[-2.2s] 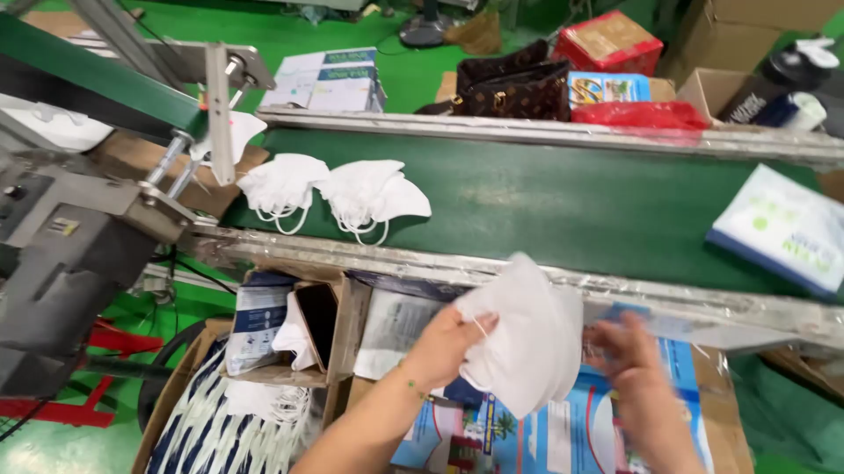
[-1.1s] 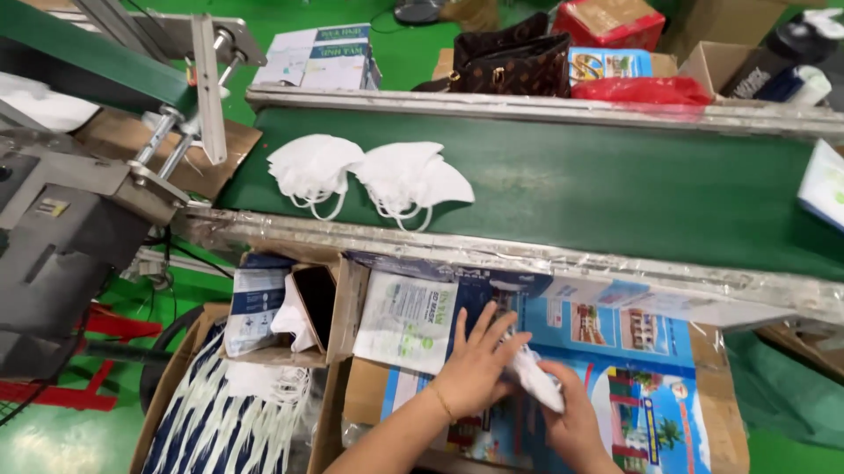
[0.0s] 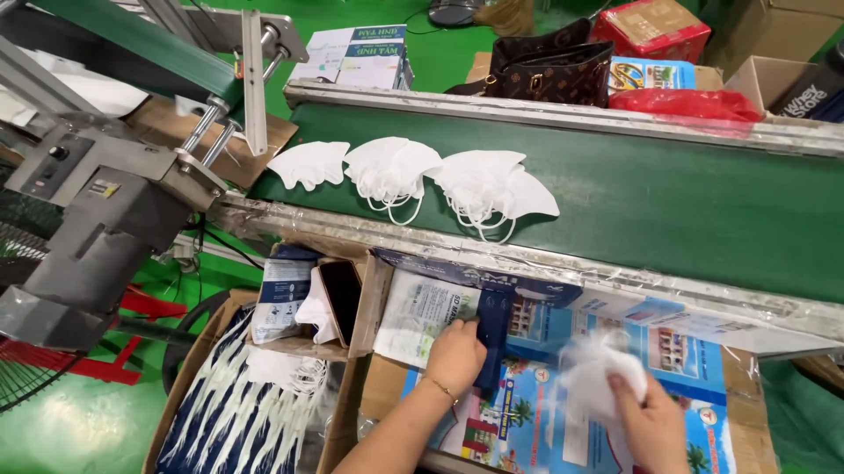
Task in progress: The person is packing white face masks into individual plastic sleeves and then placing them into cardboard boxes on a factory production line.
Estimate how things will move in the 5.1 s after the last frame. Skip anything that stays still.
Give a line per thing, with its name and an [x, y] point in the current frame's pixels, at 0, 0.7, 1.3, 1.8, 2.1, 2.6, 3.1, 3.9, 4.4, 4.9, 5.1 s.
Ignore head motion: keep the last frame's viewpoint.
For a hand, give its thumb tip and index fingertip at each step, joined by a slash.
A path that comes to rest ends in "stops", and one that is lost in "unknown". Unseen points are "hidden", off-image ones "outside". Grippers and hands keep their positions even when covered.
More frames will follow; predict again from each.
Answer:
stack of white face masks: [604, 375] [529, 412] [549, 379] [570, 387] [571, 399] [510, 395] [569, 370] hidden hidden hidden hidden
stack of white face masks: [491, 186] [491, 186] [491, 186] [491, 186] [491, 186] [491, 186] [491, 186] [491, 186] [491, 186] [491, 186] [555, 199]
white and navy mask pouch: [439, 325] [452, 327] [476, 321] [470, 322] [468, 323] [486, 326] [511, 328] [522, 427] [471, 466] [692, 302] [835, 257]
left hand: [478, 341]/[476, 321] [492, 344]/[484, 342] [497, 344]/[486, 348] [485, 339]/[476, 342] [484, 339]/[476, 342] [500, 344]/[492, 343] [526, 371]/[513, 372] [539, 393]/[532, 388] [533, 406]/[526, 396] [516, 287]/[507, 261] [594, 259]/[590, 198]
right hand: [596, 401]/[594, 374] [527, 420]/[525, 398] [550, 387]/[553, 373] [568, 397]/[566, 383] [570, 403]/[576, 381] [526, 395]/[522, 381] [562, 367]/[570, 356] [536, 416]/[532, 388] unknown

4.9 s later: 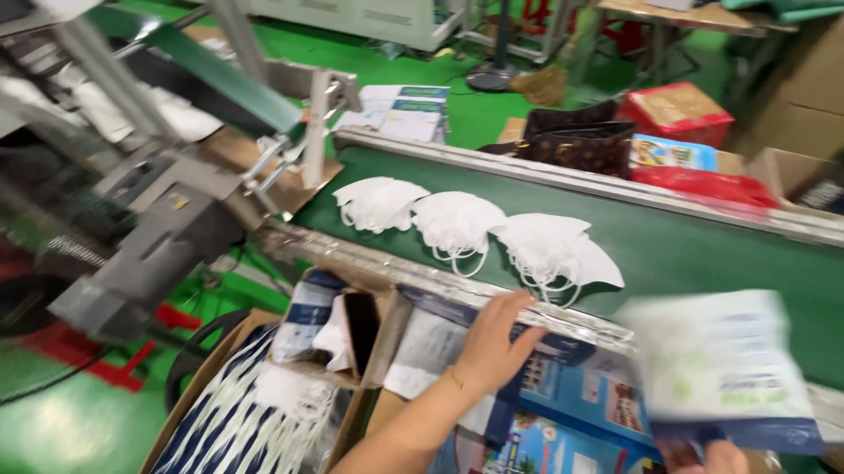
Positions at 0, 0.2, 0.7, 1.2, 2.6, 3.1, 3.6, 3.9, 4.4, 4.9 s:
stack of white face masks: [554, 250] [591, 252] [669, 320] [607, 464] [587, 435] [581, 429] outside [611, 425] [565, 432] [560, 457]
white and navy mask pouch: [719, 369] outside stops
white and navy mask pouch: [438, 362] [438, 362] [438, 362] [438, 362] [438, 362] [438, 362] [471, 361] [471, 363] [515, 369] [504, 371]
left hand: [544, 334]/[538, 308] [621, 316]/[619, 258] [611, 333]/[627, 311] [554, 465]/[575, 452] [552, 444]/[575, 394] [545, 453]/[567, 396] [515, 408]/[511, 380] [512, 399]/[511, 376] [532, 417]/[527, 412] [525, 407]/[517, 405]
right hand: [676, 445]/[669, 426] [605, 447]/[608, 436] [627, 441]/[626, 412] [694, 429]/[682, 416] [561, 458]/[568, 434] [555, 466]/[569, 429] outside/[654, 466] [618, 461]/[620, 428] [559, 448]/[562, 437] outside/[576, 456]

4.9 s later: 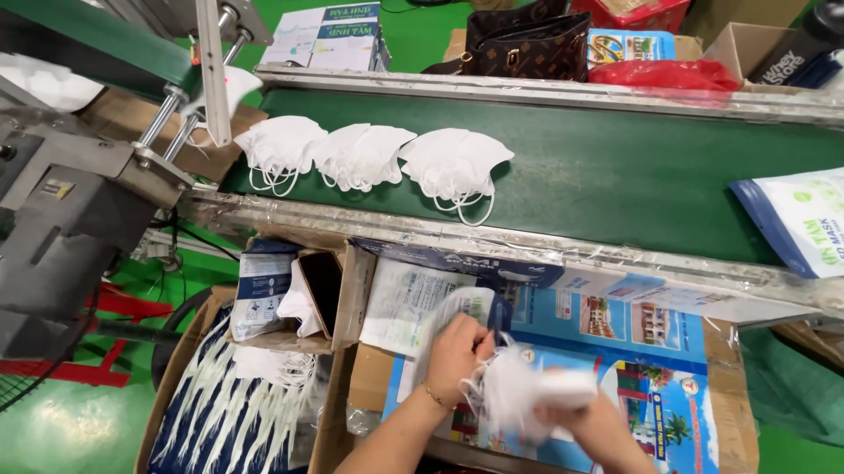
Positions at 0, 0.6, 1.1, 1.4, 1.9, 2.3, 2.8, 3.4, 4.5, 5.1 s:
stack of white face masks: [527, 391] [562, 362] hidden hidden hidden hidden hidden hidden hidden hidden
stack of white face masks: [455, 163] [455, 163] [455, 163] [455, 163] [455, 163] [581, 171] [637, 347] [560, 387] [511, 382] [539, 399]
white and navy mask pouch: [458, 323] [488, 337] [510, 409] [517, 421] [636, 330] outside stops
white and navy mask pouch: [400, 305] [400, 305] [400, 305] [400, 305] [400, 305] [400, 305] [400, 305] [400, 305] [459, 333] [502, 400]
left hand: [494, 342]/[485, 341] [526, 374]/[511, 373] [524, 360]/[522, 357] [527, 374]/[528, 366] [529, 293]/[523, 271] [589, 213]/[572, 163] [552, 336]/[567, 310] [530, 393]/[562, 341] [499, 358]/[484, 355] [513, 363]/[514, 355]
right hand: [543, 398]/[548, 375] [549, 362]/[554, 353] [531, 409]/[523, 396] [540, 387]/[540, 357] [648, 356]/[626, 359] [596, 370]/[584, 357] [637, 366]/[610, 331] [530, 393]/[540, 359] [520, 379]/[519, 354] [528, 399]/[517, 378]

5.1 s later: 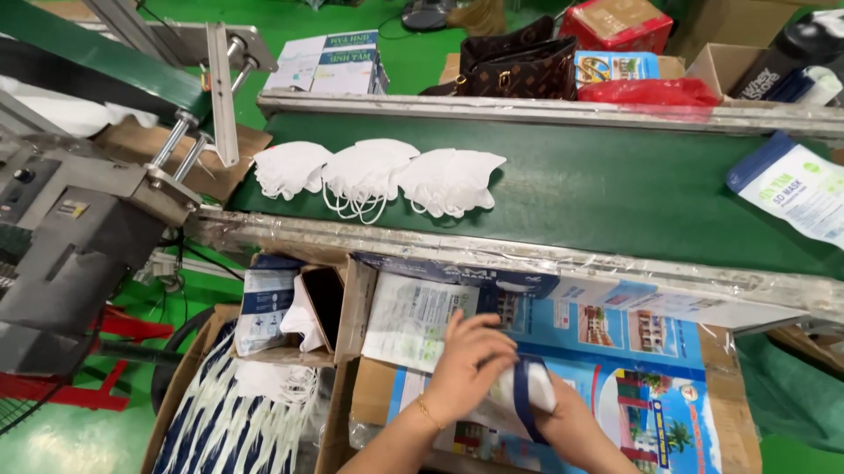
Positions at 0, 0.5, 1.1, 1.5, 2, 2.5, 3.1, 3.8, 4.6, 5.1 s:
stack of white face masks: [450, 180] [450, 180] [450, 180] [452, 182] [537, 277] [535, 375] [557, 387] [517, 393] [527, 374] hidden
white and navy mask pouch: [501, 399] [502, 419] [507, 396] [716, 217] [716, 217] hidden hidden hidden hidden hidden
white and navy mask pouch: [413, 320] [413, 320] [413, 320] [413, 320] [413, 320] [413, 320] [412, 311] [416, 314] [488, 381] [494, 381]
left hand: [511, 365]/[511, 357] [516, 376]/[512, 365] [519, 367]/[515, 359] [487, 220]/[465, 158] [513, 299]/[521, 274] [511, 411]/[531, 341] [485, 341]/[489, 316] [468, 324]/[460, 325] [498, 352]/[497, 341] [497, 348]/[490, 342]
right hand: [527, 403]/[516, 383] [531, 396]/[533, 380] [541, 395]/[550, 399] [646, 350]/[634, 331] [592, 351]/[591, 312] [536, 391]/[550, 347] [567, 387]/[560, 380] [530, 404]/[526, 384] [518, 392]/[513, 384] [511, 415]/[519, 374]

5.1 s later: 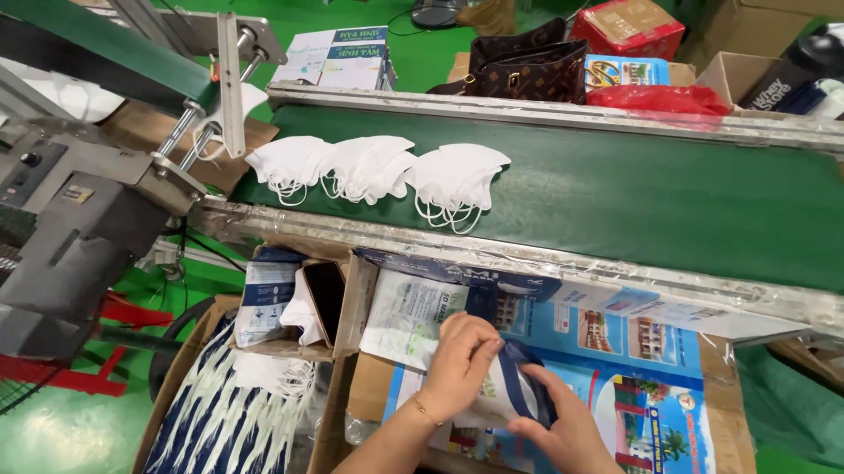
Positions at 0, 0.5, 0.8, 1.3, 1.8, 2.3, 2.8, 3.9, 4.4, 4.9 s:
stack of white face masks: [458, 178] [458, 178] [458, 178] [458, 178] [455, 178] [557, 341] [528, 377] [566, 362] [506, 399] [538, 368]
white and navy mask pouch: [504, 388] [510, 406] [502, 407] [517, 385] [820, 198] [820, 198] [820, 198] hidden hidden hidden
white and navy mask pouch: [419, 317] [419, 317] [419, 317] [419, 317] [419, 317] [419, 317] [419, 317] [426, 315] [449, 318] [474, 333]
left hand: [502, 352]/[496, 345] [518, 388]/[515, 377] [511, 388]/[501, 379] [494, 342]/[491, 329] [472, 211]/[462, 176] [506, 350]/[519, 329] [505, 382]/[526, 341] [467, 339]/[465, 317] [485, 343]/[475, 345] [513, 374]/[502, 372]
right hand: [512, 419]/[523, 378] [531, 402]/[531, 379] [531, 402]/[532, 400] [571, 392]/[577, 392] [545, 389]/[549, 379] [565, 368]/[563, 331] [529, 398]/[535, 361] [593, 381]/[587, 360] [509, 402]/[513, 379] [529, 381]/[525, 380]

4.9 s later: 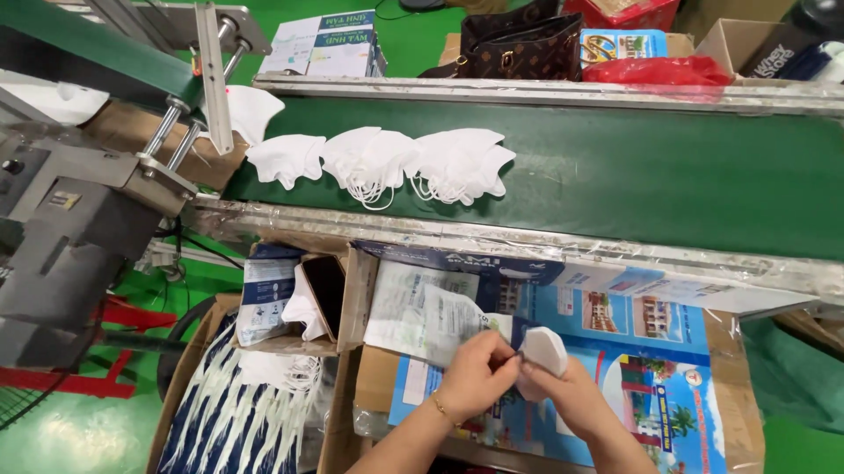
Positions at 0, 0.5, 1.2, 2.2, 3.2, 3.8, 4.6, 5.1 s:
stack of white face masks: [460, 165] [460, 165] [460, 165] [460, 165] [548, 339] [530, 365] [531, 347] [540, 362]
white and navy mask pouch: [475, 327] [504, 403] [504, 392] [580, 311] [755, 182] [755, 182] hidden hidden
left hand: [517, 362]/[505, 361] [513, 354]/[512, 348] [506, 348]/[498, 344] [484, 292]/[476, 276] [525, 349]/[538, 331] [518, 370]/[536, 321] [505, 356]/[505, 348] [502, 361]/[520, 327]
right hand: [532, 367]/[529, 366] [525, 399]/[517, 393] [533, 386]/[536, 381] [611, 336]/[599, 330] [589, 351]/[569, 319] [525, 377]/[545, 330] [531, 367]/[537, 342] [541, 378]/[543, 360]

